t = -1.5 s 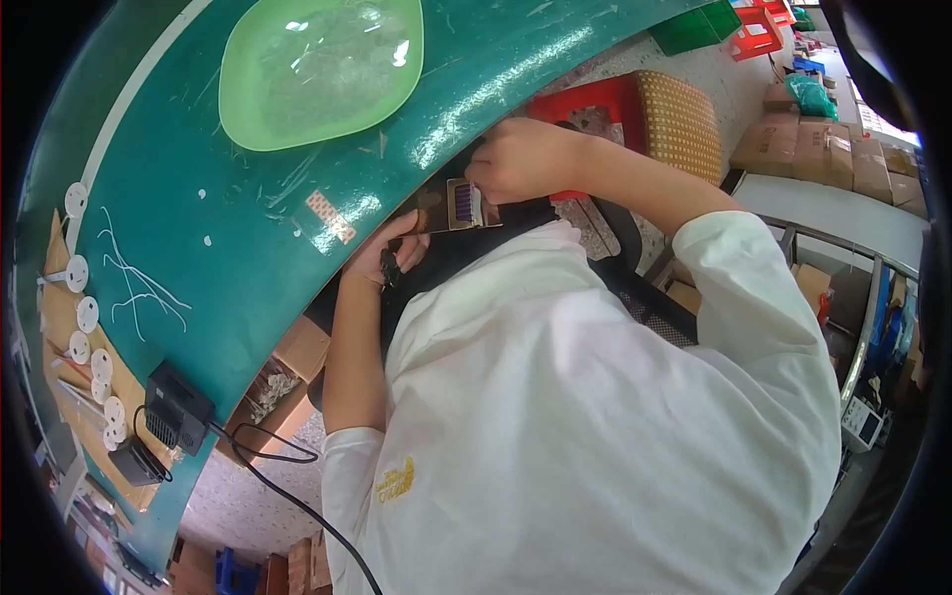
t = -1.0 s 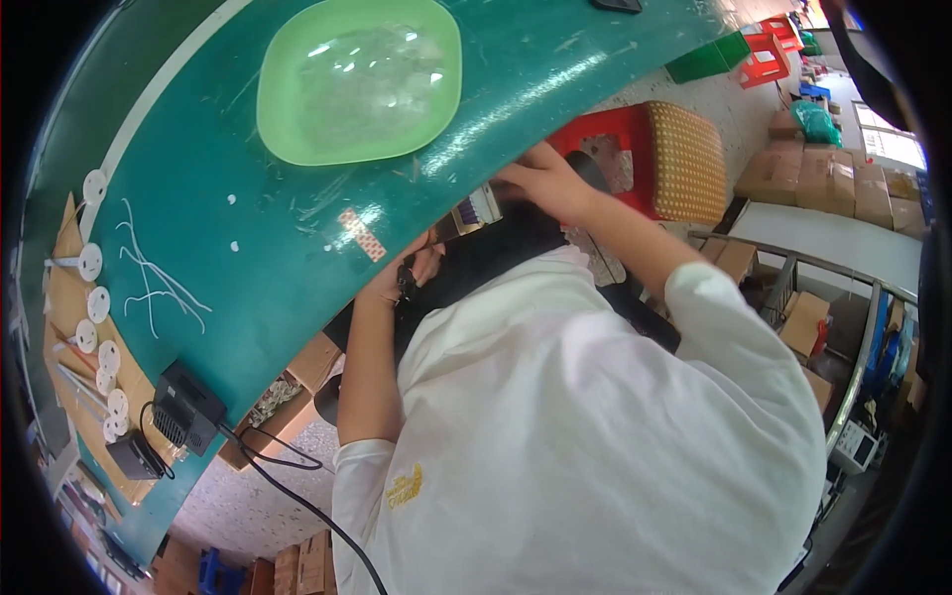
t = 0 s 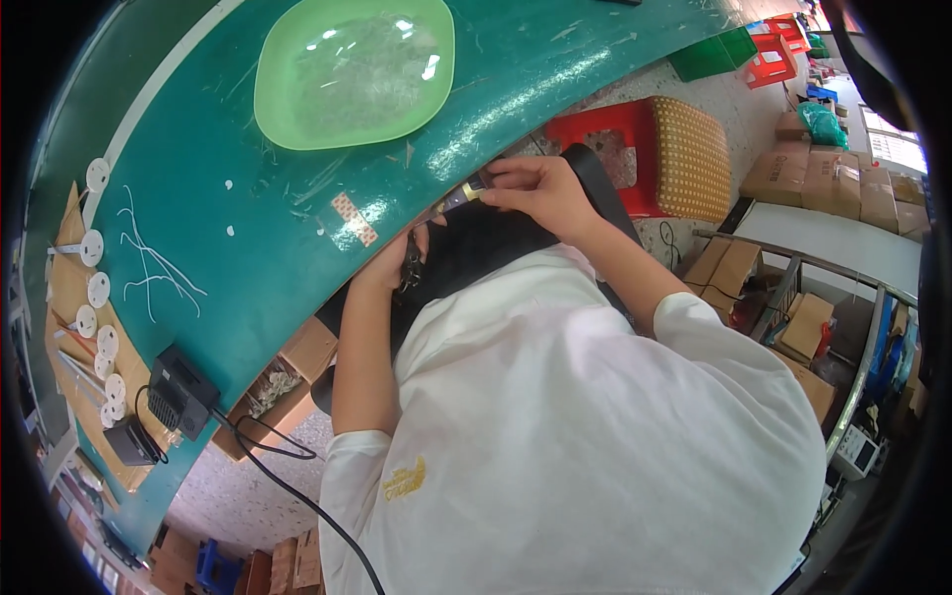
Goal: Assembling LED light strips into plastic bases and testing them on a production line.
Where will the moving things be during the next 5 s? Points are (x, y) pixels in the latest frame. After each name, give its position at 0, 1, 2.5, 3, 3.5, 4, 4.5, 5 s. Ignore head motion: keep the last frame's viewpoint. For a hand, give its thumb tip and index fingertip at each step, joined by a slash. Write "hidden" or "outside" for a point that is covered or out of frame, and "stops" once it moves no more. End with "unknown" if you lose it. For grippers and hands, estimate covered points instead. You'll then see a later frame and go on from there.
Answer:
left hand: (425, 191)/(435, 213) (448, 202)/(455, 198) (417, 204)/(404, 198) (360, 190)/(354, 183) (336, 209)/(332, 200) (347, 213)/(344, 202) (345, 206)/(343, 193) (353, 202)/(351, 183)
right hand: (489, 197)/(489, 173) (496, 161)/(492, 161) (561, 223)/(565, 197) (582, 244)/(579, 242) (586, 227)/(587, 232) (583, 239)/(588, 242) (573, 233)/(577, 231) (572, 213)/(570, 206)

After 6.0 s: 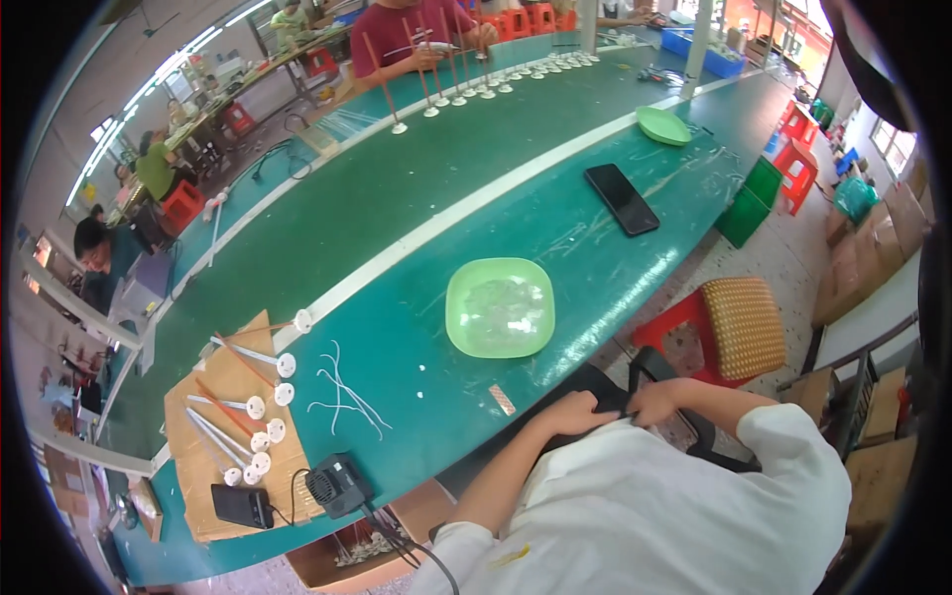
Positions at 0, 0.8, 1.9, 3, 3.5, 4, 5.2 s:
left hand: (616, 413)/(588, 422) (639, 413)/(617, 429) (571, 394)/(573, 369) (587, 490)/(589, 463) outside (401, 206)/(397, 211) (436, 196)/(431, 215)
right hand: (639, 427)/(643, 421) (553, 441)/(546, 424) (567, 389)/(557, 380) (606, 257)/(623, 264) (605, 242)/(616, 240) (529, 117)/(527, 107) (390, 106)/(399, 99)

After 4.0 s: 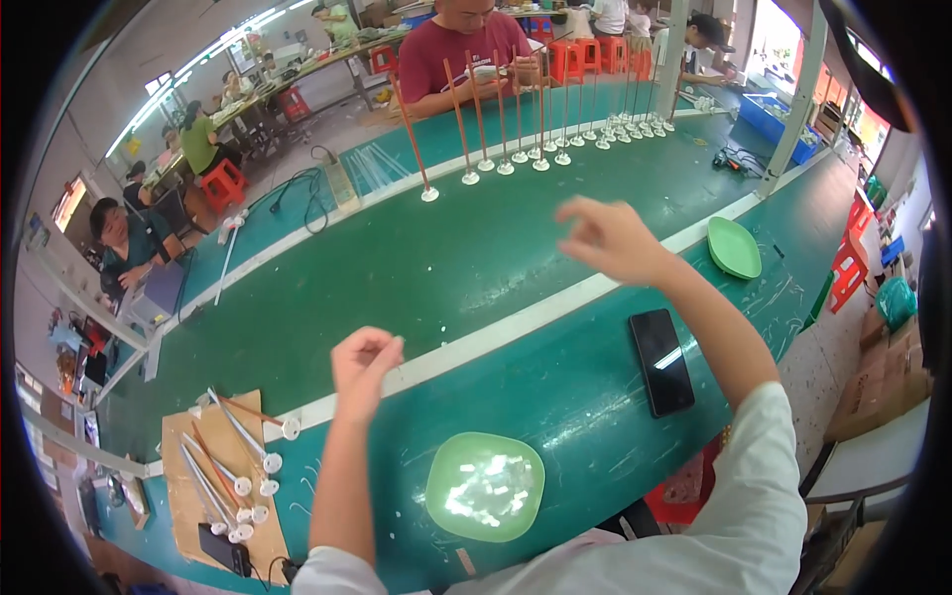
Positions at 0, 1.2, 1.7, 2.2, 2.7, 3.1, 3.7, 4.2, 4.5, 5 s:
LED strip with round white base: (422, 171) (419, 167) (393, 163) (379, 280) (373, 283) (372, 292) (404, 277) (365, 230) (377, 257) (364, 280)
bunch of LED strips with white bases: (492, 138) (492, 138) (492, 138) (492, 138) (492, 138) (479, 128) (436, 282) (409, 299) (401, 307) (392, 328)
left hand: (393, 341)/(388, 346) (442, 311)/(434, 334) (412, 302)/(391, 293) (406, 306)/(419, 312) (406, 310)/(416, 315) (407, 310)/(418, 313) (429, 304)/(454, 305) (434, 307)/(441, 302) (428, 302)/(439, 309) (419, 314)/(433, 323)
right hand: (569, 246)/(569, 227) (413, 164)/(426, 154) (395, 169)/(398, 169) (426, 198)/(432, 191) (450, 119)/(509, 90) (461, 97)/(471, 105) (389, 231)/(402, 255) (363, 283)/(378, 273) (431, 195)/(443, 188) (525, 121)/(564, 112)

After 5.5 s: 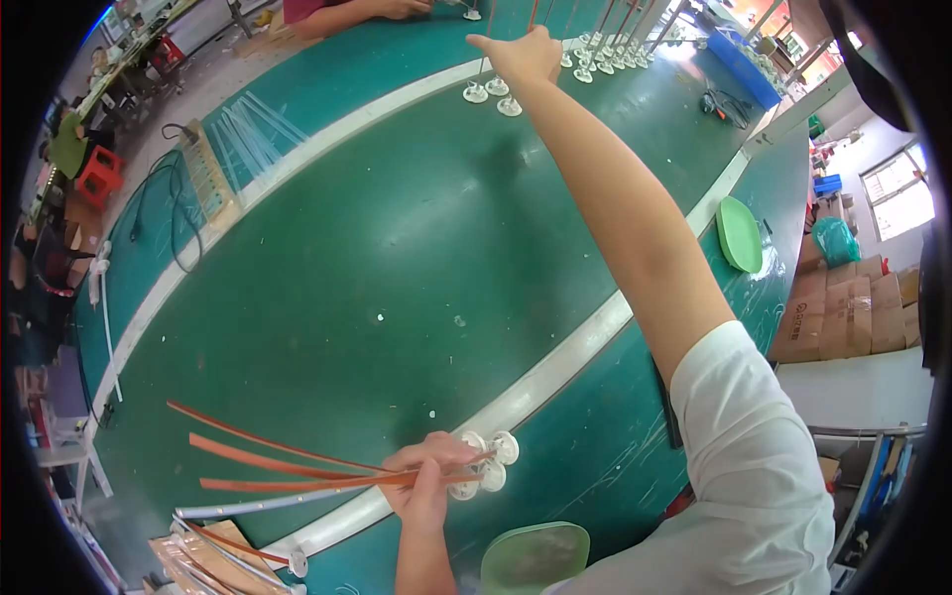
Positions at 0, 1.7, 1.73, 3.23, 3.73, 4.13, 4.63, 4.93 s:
LED strip with round white base: (305, 497) (301, 499) (302, 491) (300, 477) (299, 487) (243, 541) hidden hidden
bunch of LED strips with white bases: (379, 475) (394, 470) (395, 466) (396, 467) (403, 463) (389, 518) (376, 452) (374, 437)
left hand: (430, 458)/(449, 457) (380, 458)/(402, 438) (381, 453)/(405, 443) (353, 450)/(373, 452) (353, 433)/(365, 430) (350, 469)/(348, 441) (371, 406)/(357, 393) (370, 390)/(285, 383)
right hand: (473, 43)/(533, 35) (430, 478)/(443, 459) (435, 474)/(448, 454) (680, 308)/(688, 312) (698, 310)/(702, 323) (701, 278)/(697, 286) (695, 281)/(696, 287) (722, 291)/(720, 296)

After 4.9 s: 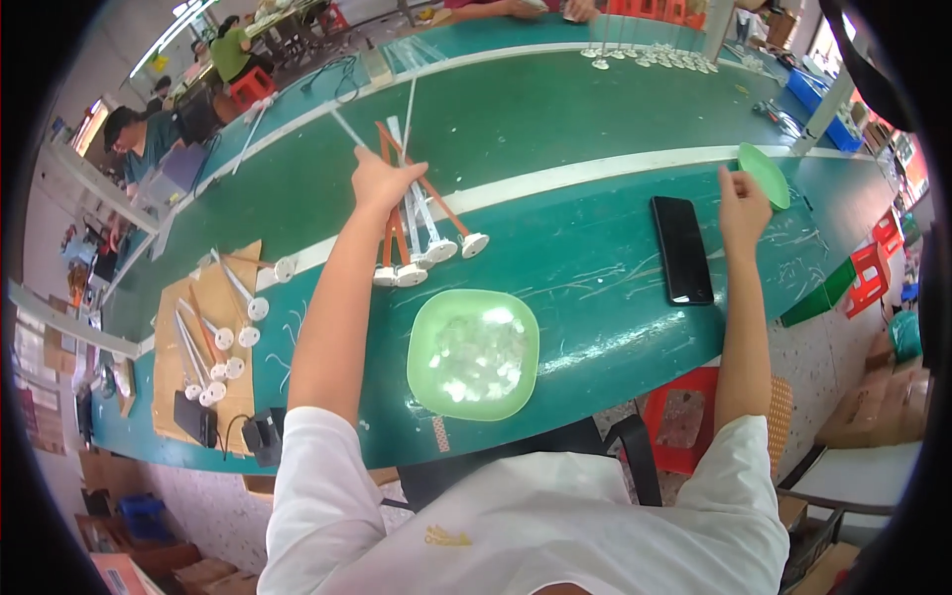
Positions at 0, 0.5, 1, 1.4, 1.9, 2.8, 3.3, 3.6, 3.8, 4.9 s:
green bowl of small clear parts: (473, 354) (473, 354) (482, 327) (476, 364) stops
bunch of thin white wires: (289, 345) (289, 345) (289, 345) (289, 345) (289, 345) (289, 345) (289, 345) (306, 331) (298, 315) (293, 341)
LED strip with round white base: hidden (413, 202) (413, 202) (413, 202) (436, 191) (488, 297) (485, 290) (476, 311) (473, 313) (423, 318)
LED strip with round white base: (466, 235) (455, 254) (513, 236) stops
left hand: (424, 167)/(372, 153) (353, 228)/(348, 213) (385, 231)/(380, 222) (395, 222)/(385, 208) (421, 246)/(387, 199) (503, 312)/(505, 251) (311, 362)/(269, 359) (305, 360)/(296, 364) (293, 346)/(284, 343) (457, 328)/(448, 304)
right hand: (716, 167)/(721, 182) (464, 281)/(435, 244) (502, 284)/(495, 267) (483, 188)/(474, 174) (434, 205)/(437, 190) (517, 299)/(501, 290) (518, 292)/(505, 275) (512, 305)/(495, 294) (505, 308)/(487, 297) (484, 339)/(480, 337)

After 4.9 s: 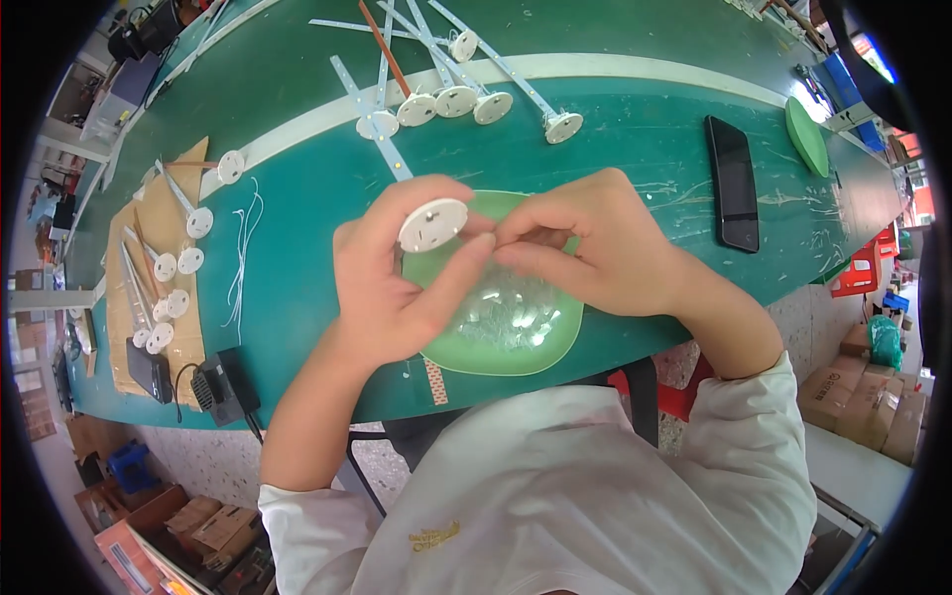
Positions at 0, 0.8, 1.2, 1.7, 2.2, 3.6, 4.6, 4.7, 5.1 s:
LED strip with round white base: (427, 217) (430, 217) (380, 198) (450, 375) (500, 540) (505, 527) (232, 252) (230, 249) (230, 354)
LED strip with round white base: (555, 119) (555, 119) (555, 119) (555, 119) (555, 119) (555, 119) (555, 119) (563, 115) (560, 248)
left hand: (478, 235)/(470, 197) (481, 245)/(467, 203) (441, 215)/(421, 183) (538, 332)/(497, 301) (546, 494)/(513, 489) (506, 524)/(489, 475) (269, 267)/(260, 246) (267, 273)/(240, 240) (517, 343)/(516, 261)
right hand: (514, 253)/(508, 250) (509, 254)/(511, 246) (511, 275)/(519, 264) (562, 345)/(576, 313) (609, 476)/(605, 477) (535, 487)/(541, 505) (607, 136)/(616, 124) (574, 112)/(577, 94) (589, 284)/(574, 263)

